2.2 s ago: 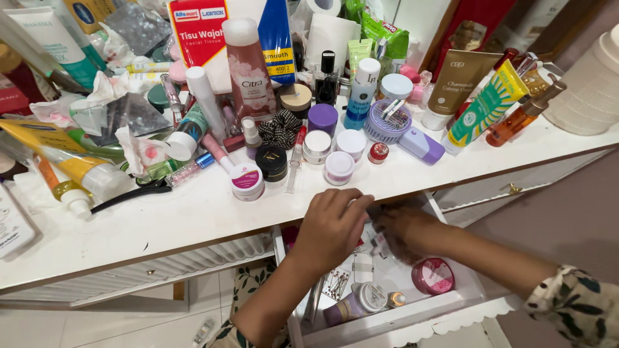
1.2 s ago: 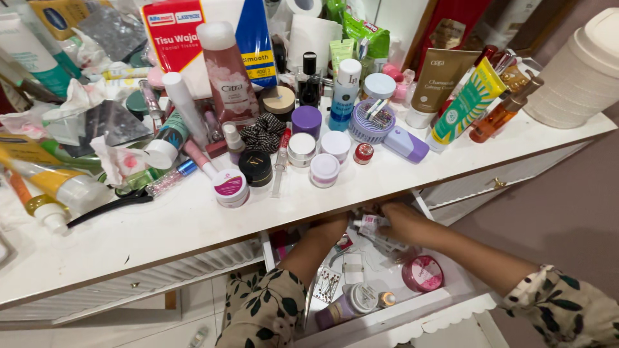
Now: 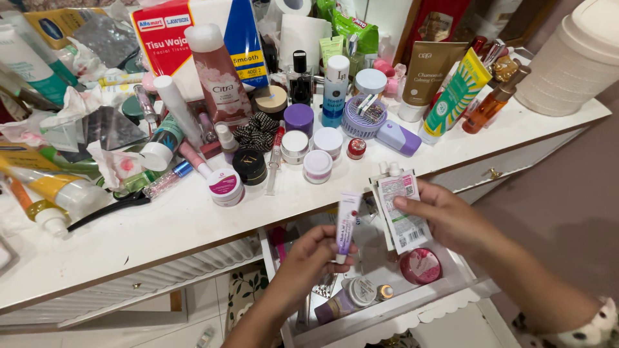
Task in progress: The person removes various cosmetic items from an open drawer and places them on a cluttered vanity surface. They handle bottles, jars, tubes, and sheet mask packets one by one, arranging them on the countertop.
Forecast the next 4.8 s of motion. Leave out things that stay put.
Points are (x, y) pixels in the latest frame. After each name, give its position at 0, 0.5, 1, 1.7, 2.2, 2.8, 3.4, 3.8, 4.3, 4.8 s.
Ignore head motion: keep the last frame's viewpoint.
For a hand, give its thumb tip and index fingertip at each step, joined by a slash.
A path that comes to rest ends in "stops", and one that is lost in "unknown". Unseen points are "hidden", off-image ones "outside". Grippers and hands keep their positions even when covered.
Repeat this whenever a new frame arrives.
white spouted sachets: (400, 211) (391, 220) (369, 226) (112, 144) (120, 129) (130, 150) stops
small white and purple tube: (345, 226) (347, 227) (341, 211) hidden hidden (101, 143) stops
left hand: (334, 245)/(346, 236) (343, 253)/(352, 230) (352, 240)/(356, 215) (118, 155)/(94, 145) (112, 134)/(95, 130) (315, 235)/(315, 228) (339, 250)/(335, 242) (331, 237)/(332, 233) (343, 228)/(329, 224) (334, 224)/(326, 219)
right hand: (398, 201)/(386, 195) (393, 210)/(375, 201) (373, 219)/(361, 212) (351, 221)/(342, 208) (349, 225)/(343, 226) (355, 220)/(350, 222) (348, 246)/(340, 239) (354, 239)/(350, 234) (360, 203)/(359, 187) (361, 215)/(355, 199)

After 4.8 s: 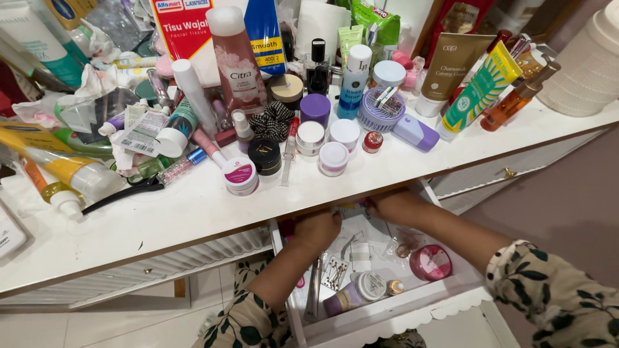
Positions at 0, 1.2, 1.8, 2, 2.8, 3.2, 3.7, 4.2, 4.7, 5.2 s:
pink and yellow pouch: hidden (341, 251) (342, 253) (337, 246) (321, 242) (189, 203) (127, 135) (139, 136) (136, 150) (136, 150)
pink and yellow pouch: hidden hidden hidden (375, 230) (329, 242) (194, 200) (132, 133) (141, 133) (138, 141) (138, 141)
left hand: (342, 216)/(334, 211) (342, 257)/(341, 250) (333, 257)/(337, 249) (330, 255)/(333, 240) (309, 245)/(318, 233) (184, 206)/(186, 201) (114, 133)/(90, 116) (133, 138)/(118, 124) (164, 184)/(147, 177) (159, 191)/(140, 187)
right hand: (369, 209)/(364, 193) (363, 187)/(362, 183) (378, 202)/(367, 194) (411, 228)/(390, 218) (375, 251)/(347, 226) (330, 259)/(305, 240) (336, 239)/(319, 233) (354, 226)/(342, 221) (373, 227)/(360, 211) (370, 236)/(368, 204)

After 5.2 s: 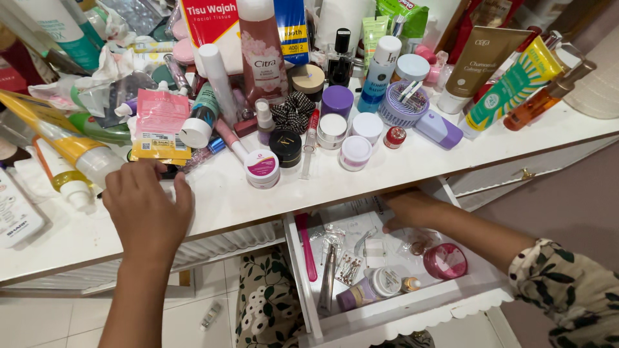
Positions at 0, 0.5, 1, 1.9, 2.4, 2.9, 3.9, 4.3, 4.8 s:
pale Necessity sheet mask packet: (350, 210) (354, 209) (369, 219) (385, 260) (363, 230) (385, 218) (386, 226) (384, 217) (313, 232)
left hand: (180, 179)/(161, 174) (184, 181)/(165, 171) (226, 180)/(209, 161) (369, 244)/(374, 249) (329, 216)/(356, 212) (376, 247)/(377, 203) (349, 229)/(350, 211) (346, 227)/(335, 199) (325, 244)/(320, 230)
right hand: (387, 233)/(385, 200) (388, 234)/(385, 197) (397, 227)/(394, 206) (396, 206)/(394, 206) (387, 207)/(393, 174) (408, 208)/(383, 202) (409, 207)/(382, 207) (410, 209)/(385, 212) (379, 293)/(346, 257)

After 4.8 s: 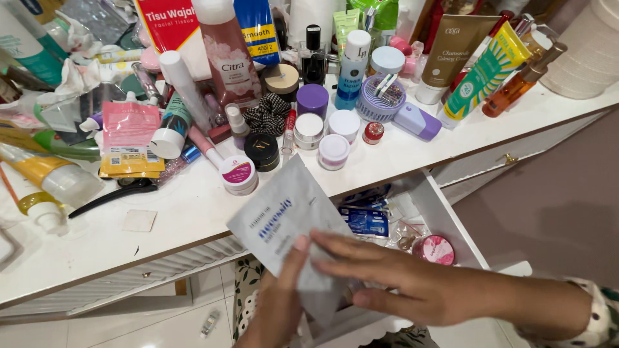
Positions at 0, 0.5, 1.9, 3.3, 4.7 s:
pale Necessity sheet mask packet: (293, 235) (259, 237) (267, 242) (276, 226) (281, 230)
yellow Vitamin C mask packet: hidden hidden hidden (416, 224) (318, 198)
left hand: (305, 246)/(303, 231) (254, 243)/(263, 227) (259, 245)/(270, 231) (271, 226)/(281, 215) (284, 212)/(306, 201)
right hand: (358, 294)/(324, 260) (362, 194)/(353, 189) (366, 192)/(363, 178) (437, 216)/(441, 207) (366, 220)/(355, 189)

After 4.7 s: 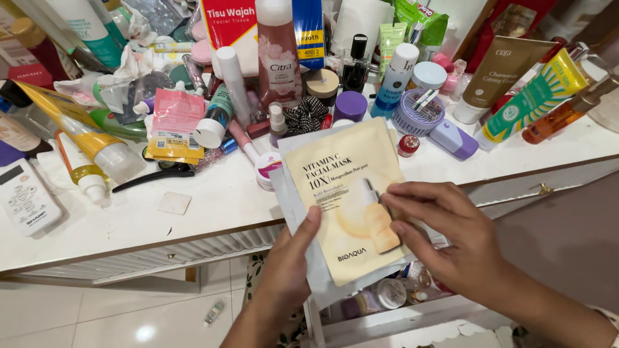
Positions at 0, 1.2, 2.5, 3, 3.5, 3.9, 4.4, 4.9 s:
pale Necessity sheet mask packet: (308, 227) (295, 209) (312, 272) (263, 264) (186, 144) (171, 121) (156, 125) (156, 125)
yellow Vitamin C mask packet: (348, 200) (356, 173) (294, 207) (236, 193) (151, 91) (143, 86) (147, 92) (147, 92)
left hand: (314, 210)/(333, 203) (304, 184)/(327, 166) (282, 219)/(291, 202) (214, 225)/(222, 206) (134, 108)/(113, 94) (127, 99)/(88, 73) (284, 227)/(279, 222) (354, 225)/(348, 214)
right hand: (395, 226)/(389, 195) (418, 224)/(420, 191) (322, 222)/(317, 175) (271, 214)/(263, 184) (285, 232)/(270, 212) (324, 206)/(310, 198) (365, 225)/(357, 218) (376, 221)/(366, 204)

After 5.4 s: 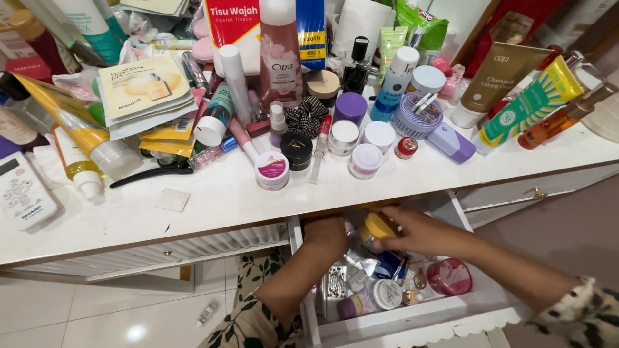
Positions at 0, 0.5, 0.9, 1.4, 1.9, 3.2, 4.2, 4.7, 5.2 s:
yellow jar: (378, 232) (394, 237) (405, 223) (402, 226) (364, 232) (230, 173) (232, 164) stops
stacked white and pink cream jars: (347, 230) (368, 255) (344, 234) (333, 238) (303, 244) (185, 176) (183, 164) stops
blue and silver foil packets: (385, 263) (385, 263) (385, 263) (385, 263) (385, 263) (385, 263) (370, 251) (366, 248) (375, 243)
left hand: (346, 234)/(344, 229) (370, 278)/(366, 237) (355, 273)/(336, 194) (338, 277)/(322, 197) (304, 278)/(297, 207) (197, 208)/(200, 171) (291, 258)/(299, 241) (357, 282)/(347, 234) (353, 287)/(349, 237)
right hand: (375, 247)/(376, 217) (407, 253)/(375, 212) (429, 236)/(373, 191) (432, 241)/(367, 191) (380, 252)/(332, 196) (226, 206)/(214, 154) (359, 246)/(352, 234) (381, 269)/(369, 226) (386, 260)/(373, 232)

